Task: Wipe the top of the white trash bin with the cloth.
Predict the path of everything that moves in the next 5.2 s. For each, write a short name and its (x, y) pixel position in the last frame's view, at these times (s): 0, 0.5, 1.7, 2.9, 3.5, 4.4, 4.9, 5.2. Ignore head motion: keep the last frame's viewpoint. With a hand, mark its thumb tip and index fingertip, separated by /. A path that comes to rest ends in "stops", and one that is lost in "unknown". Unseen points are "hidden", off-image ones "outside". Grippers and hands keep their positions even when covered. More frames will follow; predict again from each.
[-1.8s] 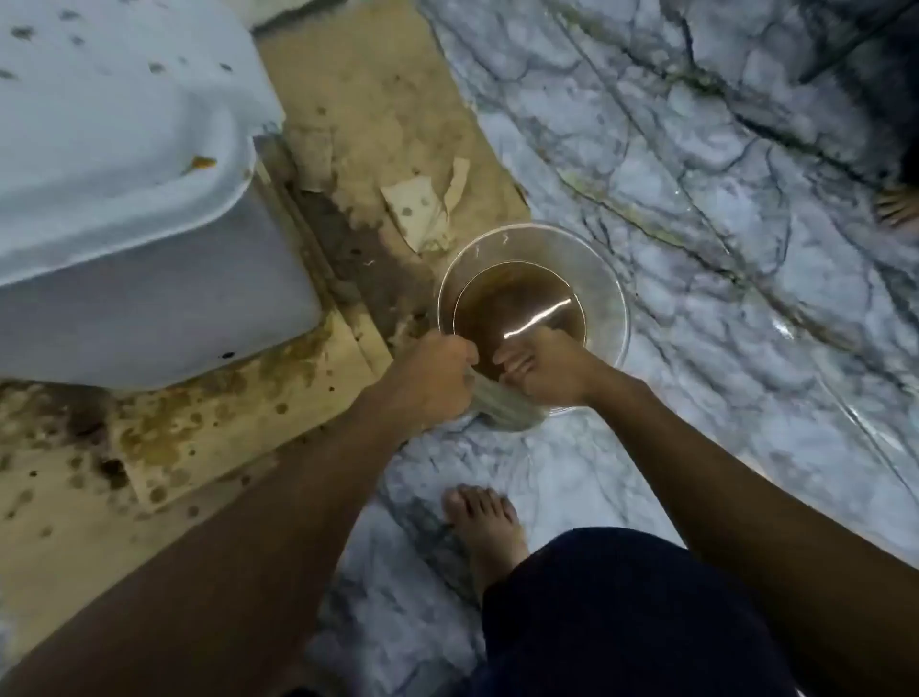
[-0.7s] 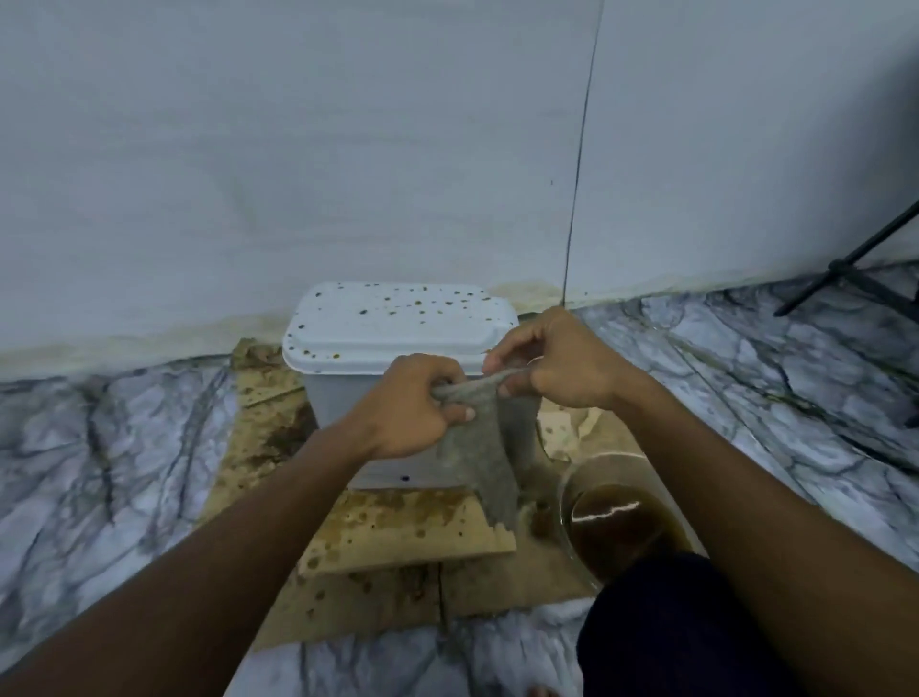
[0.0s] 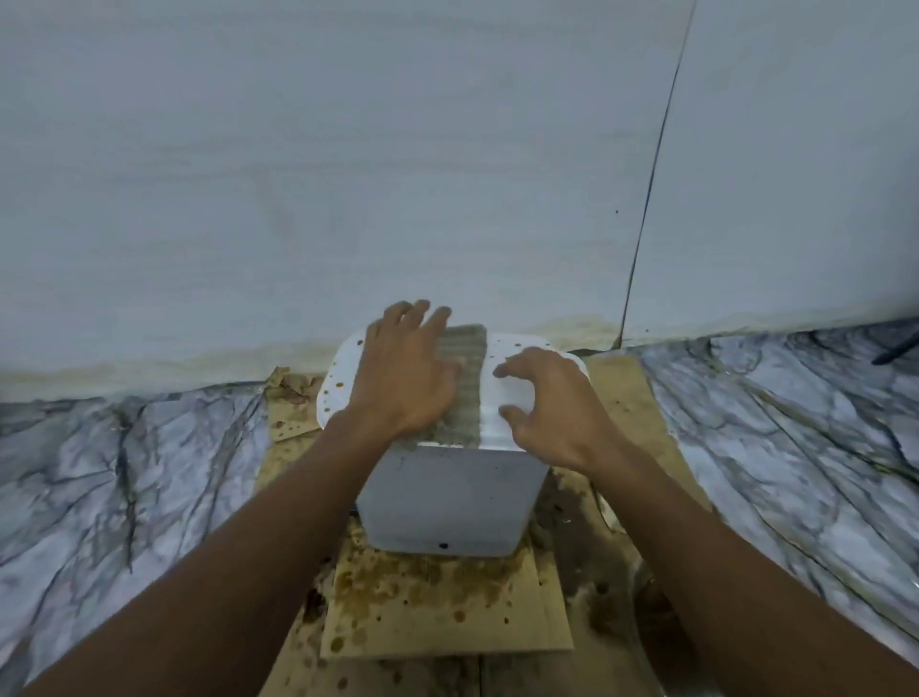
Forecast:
grey-green cloth: (445, 382) (452, 382) (414, 380) (381, 371) (372, 371) (412, 395) (432, 384) (448, 387)
left hand: (456, 354)/(444, 302) (498, 363)/(489, 329) (459, 357)/(442, 324) (410, 359)/(387, 337) (392, 360)/(365, 333) (448, 389)/(437, 350) (470, 379)/(461, 342) (486, 380)/(466, 344)
right hand: (498, 403)/(495, 363) (496, 430)/(498, 362) (487, 435)/(494, 363) (481, 438)/(484, 367) (479, 440)/(484, 369) (482, 441)/(485, 369) (481, 442)/(491, 365) (501, 382)/(501, 328)

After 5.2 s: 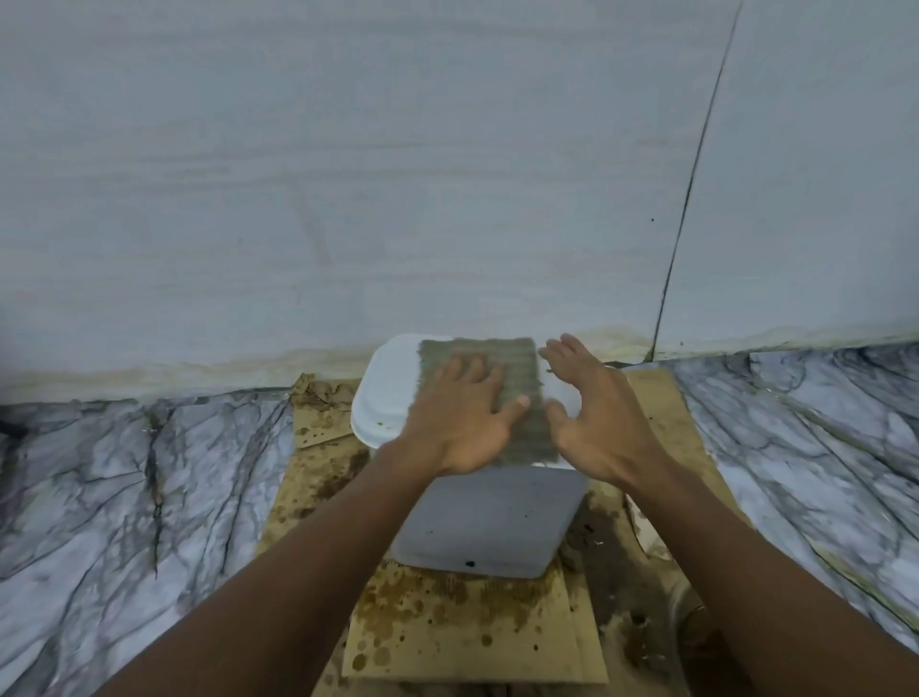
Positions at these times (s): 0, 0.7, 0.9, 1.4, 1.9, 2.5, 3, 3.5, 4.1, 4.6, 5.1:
grey-green cloth: (482, 400) (516, 395) (562, 398) (582, 403) (576, 421) (546, 415) (536, 415) (571, 429) (554, 441) (551, 443) (536, 449)
left hand: (524, 393)/(501, 354) (408, 368)/(407, 341) (406, 369)/(405, 342) (411, 370)/(407, 343) (404, 373)/(399, 345) (405, 370)/(399, 346) (460, 365)/(447, 338) (458, 371)/(446, 341) (462, 382)/(445, 342) stops
right hand: (541, 396)/(541, 339) (471, 378)/(479, 342) (528, 374)/(539, 341) (557, 375)/(559, 345) (532, 408)/(549, 369) (489, 427)/(487, 376) (524, 411)/(526, 360) (557, 428)/(572, 377) (538, 462)/(564, 395) (542, 468)/(561, 400) (502, 474)/(537, 406)

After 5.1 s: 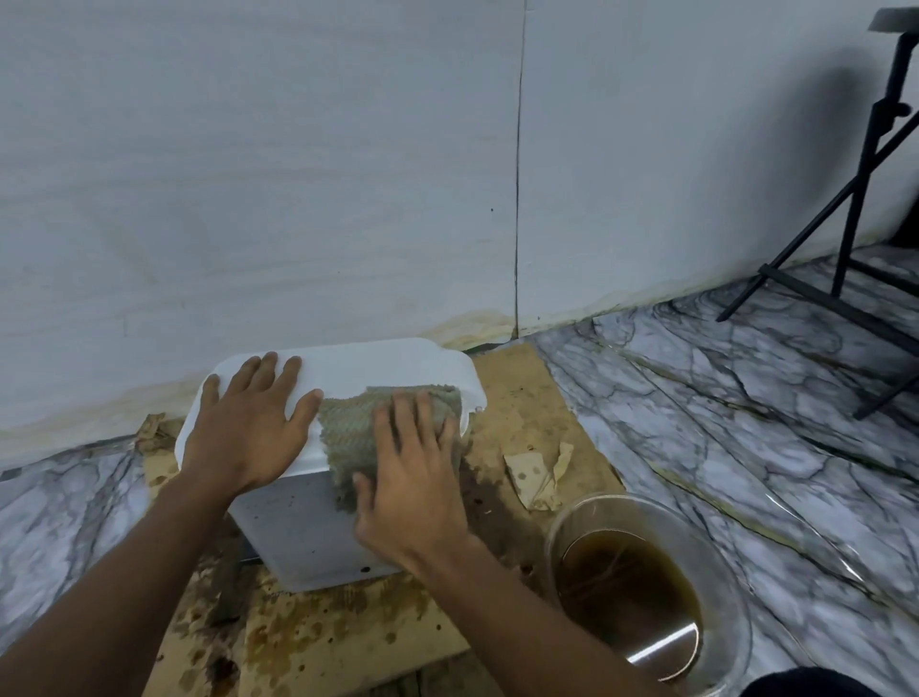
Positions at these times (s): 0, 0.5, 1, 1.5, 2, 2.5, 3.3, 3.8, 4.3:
grey-green cloth: (388, 438) (400, 415) (420, 430) (423, 427) (417, 428) (382, 417) (392, 404) (381, 407) (361, 411)
left hand: (312, 388)/(290, 352) (317, 384)/(296, 350) (313, 388)/(294, 351) (314, 387)/(294, 352) (314, 387)/(294, 352) (289, 374)/(289, 352) (453, 402)/(424, 347) (443, 407)/(413, 352) (415, 418)/(397, 359)
right hand: (357, 470)/(384, 397) (370, 411)/(393, 365) (391, 421)/(434, 374) (403, 416)/(446, 373) (396, 407)/(448, 370) (321, 398)/(339, 359) (476, 386)/(449, 359) (449, 444)/(440, 355) (447, 445)/(441, 354)

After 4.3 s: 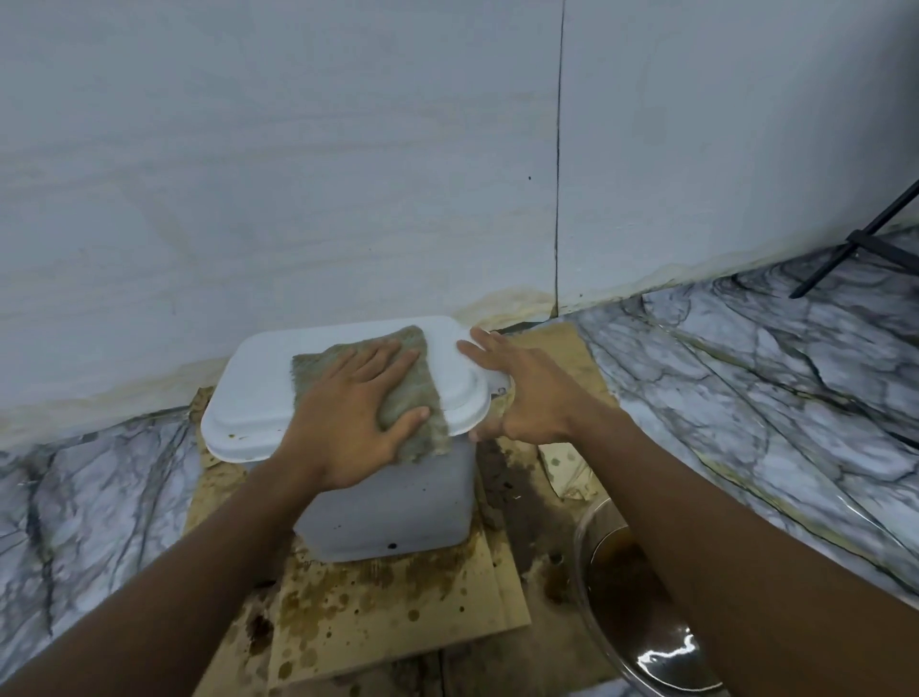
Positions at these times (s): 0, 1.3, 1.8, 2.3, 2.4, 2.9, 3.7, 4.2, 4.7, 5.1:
grey-green cloth: (372, 395) (416, 385) (358, 394) (335, 406) (348, 398) (349, 405) (256, 418) (290, 418) (268, 415) (268, 421)
left hand: (426, 404)/(412, 341) (479, 386)/(454, 328) (425, 402)/(397, 340) (395, 410)/(372, 346) (413, 403)/(386, 342) (412, 409)/(390, 345) (292, 415)/(277, 352) (353, 435)/(331, 365) (318, 437)/(283, 369) (315, 431)/(307, 366)
right hand: (464, 433)/(461, 336) (476, 363)/(462, 343) (467, 365)/(462, 339) (442, 372)/(431, 348) (446, 370)/(434, 348) (441, 359)/(424, 356) (371, 370)/(359, 341) (366, 373)/(353, 347) (376, 369)/(364, 345) (376, 372)/(365, 343)

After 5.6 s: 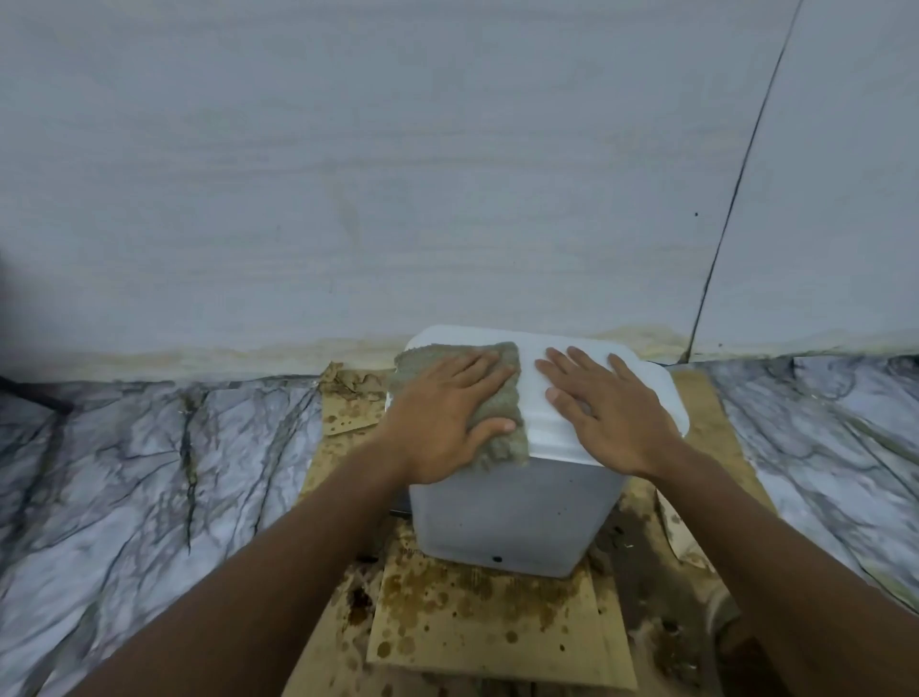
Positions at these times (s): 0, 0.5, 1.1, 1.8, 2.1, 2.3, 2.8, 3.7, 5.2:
grey-green cloth: (459, 404) (450, 400) (501, 407) (455, 399) (497, 400) (534, 405) (523, 404) (562, 405) (452, 421)
left hand: (512, 416)/(507, 357) (506, 412)/(485, 351) (575, 422)/(545, 358) (506, 415)/(485, 355) (568, 422)/(540, 358) (605, 427)/(578, 362) (591, 429)/(559, 372) (640, 433)/(603, 363) (480, 439)/(475, 380)
right hand: (553, 387)/(537, 356) (553, 384)/(537, 355) (571, 385)/(551, 351) (596, 372)/(577, 347) (601, 379)/(583, 350) (604, 379)/(586, 353) (602, 380)/(584, 353) (623, 384)/(605, 361) (542, 374)/(533, 346)

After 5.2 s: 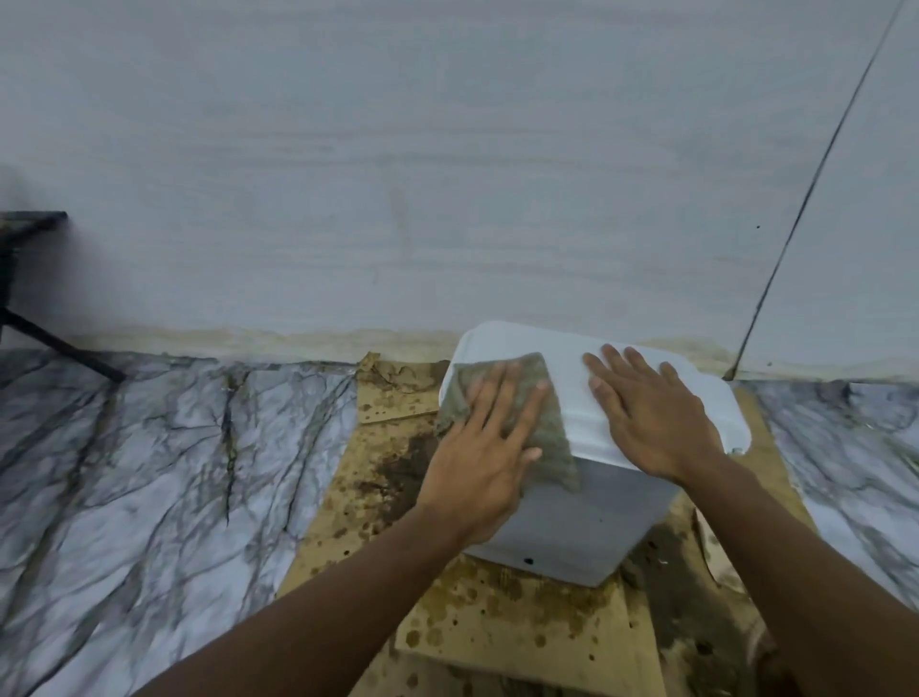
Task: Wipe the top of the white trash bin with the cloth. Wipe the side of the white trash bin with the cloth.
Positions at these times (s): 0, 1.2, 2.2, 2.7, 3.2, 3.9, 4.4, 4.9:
grey-green cloth: (505, 420) (497, 395) (486, 393) (496, 390) (523, 384) (526, 391) (516, 422) (546, 387)
white lidded trash bin: (572, 457) (572, 457) (572, 457) (572, 457) (572, 457) (572, 457) (572, 457) (568, 424)
left hand: (533, 440)/(532, 380) (497, 401)/(502, 346) (581, 383)/(550, 344) (566, 405)/(545, 356) (567, 372)/(546, 337) (561, 400)/(556, 356) (557, 403)/(537, 348) (581, 397)/(587, 346)
right hand: (600, 379)/(589, 351) (598, 380)/(589, 350) (598, 383)/(589, 353) (601, 383)/(593, 354) (621, 376)/(609, 350) (617, 376)/(610, 349) (606, 394)/(604, 360) (608, 323)/(604, 312)

